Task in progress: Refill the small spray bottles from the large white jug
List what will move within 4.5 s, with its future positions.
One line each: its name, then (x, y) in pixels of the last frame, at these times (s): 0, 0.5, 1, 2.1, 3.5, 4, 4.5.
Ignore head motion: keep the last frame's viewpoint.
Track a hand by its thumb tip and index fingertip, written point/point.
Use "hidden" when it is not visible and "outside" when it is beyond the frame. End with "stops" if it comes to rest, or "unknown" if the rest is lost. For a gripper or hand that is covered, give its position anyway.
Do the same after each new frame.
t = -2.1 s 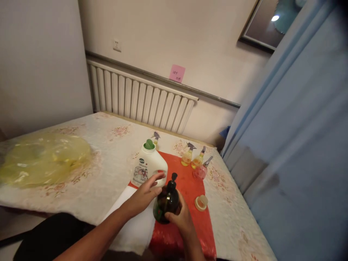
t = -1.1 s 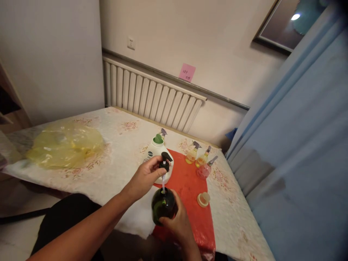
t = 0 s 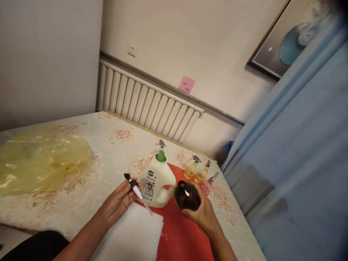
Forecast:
dark green round bottle: (187, 196) (181, 163) (176, 160) (175, 158) (173, 154) stops
right hand: (184, 210)/(186, 184) (180, 173)/(182, 154) (179, 169)/(176, 150) (176, 166)/(173, 148) (180, 157)/(171, 145) (178, 156)/(170, 144) (177, 155)/(168, 143)

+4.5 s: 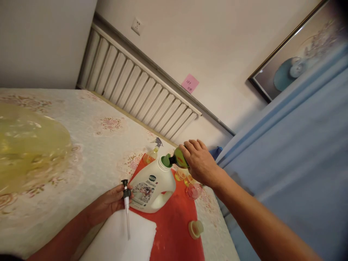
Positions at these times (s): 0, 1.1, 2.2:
dark green round bottle: (182, 158) (185, 167) (181, 235)
black pump head with tube: (126, 188) (114, 197) (182, 212)
left hand: (125, 191)/(131, 187) (116, 200)/(120, 194) (186, 224)/(184, 207)
right hand: (188, 162)/(179, 147) (186, 177)/(186, 157) (177, 255)/(185, 214)

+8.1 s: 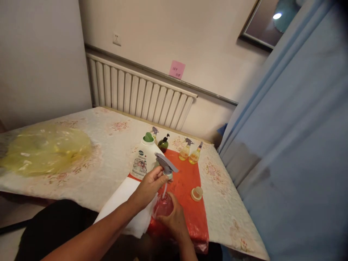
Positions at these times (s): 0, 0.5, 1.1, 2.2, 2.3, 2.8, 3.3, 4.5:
pink translucent bottle: (164, 207) (162, 205) (171, 182) (162, 139) (162, 139) (162, 139) (162, 137) (157, 135)
gray trigger spray head with tube: (166, 165) (165, 165) (124, 158) (123, 161) stops
left hand: (170, 175)/(171, 173) (168, 174)/(168, 177) (126, 161)/(133, 160) (123, 164)/(130, 164) stops
right hand: (158, 216)/(166, 192) (158, 216)/(165, 192) (168, 188)/(174, 171) (165, 144)/(161, 132) (166, 143)/(161, 131) (167, 142)/(161, 130) (167, 141)/(161, 129) (164, 135)/(156, 127)

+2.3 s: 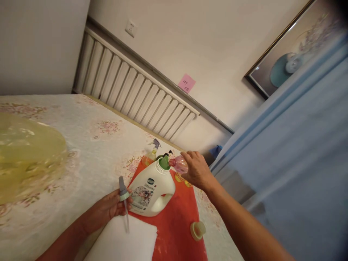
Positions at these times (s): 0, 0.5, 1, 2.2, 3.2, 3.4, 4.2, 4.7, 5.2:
pink translucent bottle: (180, 165) (180, 165) (181, 163) (179, 160) (177, 161) (179, 166) (177, 235) (177, 251) (178, 252)
gray trigger spray head with tube: (123, 188) (123, 188) (123, 188) (123, 188) (123, 189) (120, 191) (158, 195) (174, 202) hidden
left hand: (124, 194)/(130, 193) (124, 194)/(130, 192) (123, 195)/(130, 192) (123, 195)/(131, 191) (123, 195)/(130, 192) (122, 198)/(128, 194) (169, 210)/(166, 196) (188, 219)/(180, 204) unknown
right hand: (185, 171)/(181, 155) (187, 171)/(181, 153) (187, 169)/(181, 152) (188, 163)/(179, 150) (186, 164)/(177, 151) (184, 173)/(179, 156) (176, 249)/(180, 217) outside/(179, 230) outside/(179, 231)

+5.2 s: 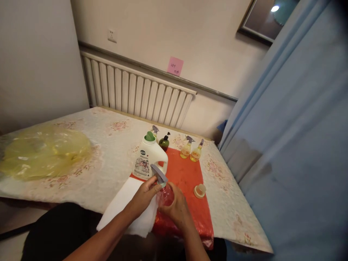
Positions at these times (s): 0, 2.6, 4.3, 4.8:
pink translucent bottle: (166, 195) (148, 148) (149, 146) hidden
yellow spray bottle: (186, 149) (186, 149) (181, 146) (178, 159)
right hand: (162, 206)/(167, 183) (147, 152)/(151, 142) (177, 146)/(184, 145) (174, 161)/(183, 154)

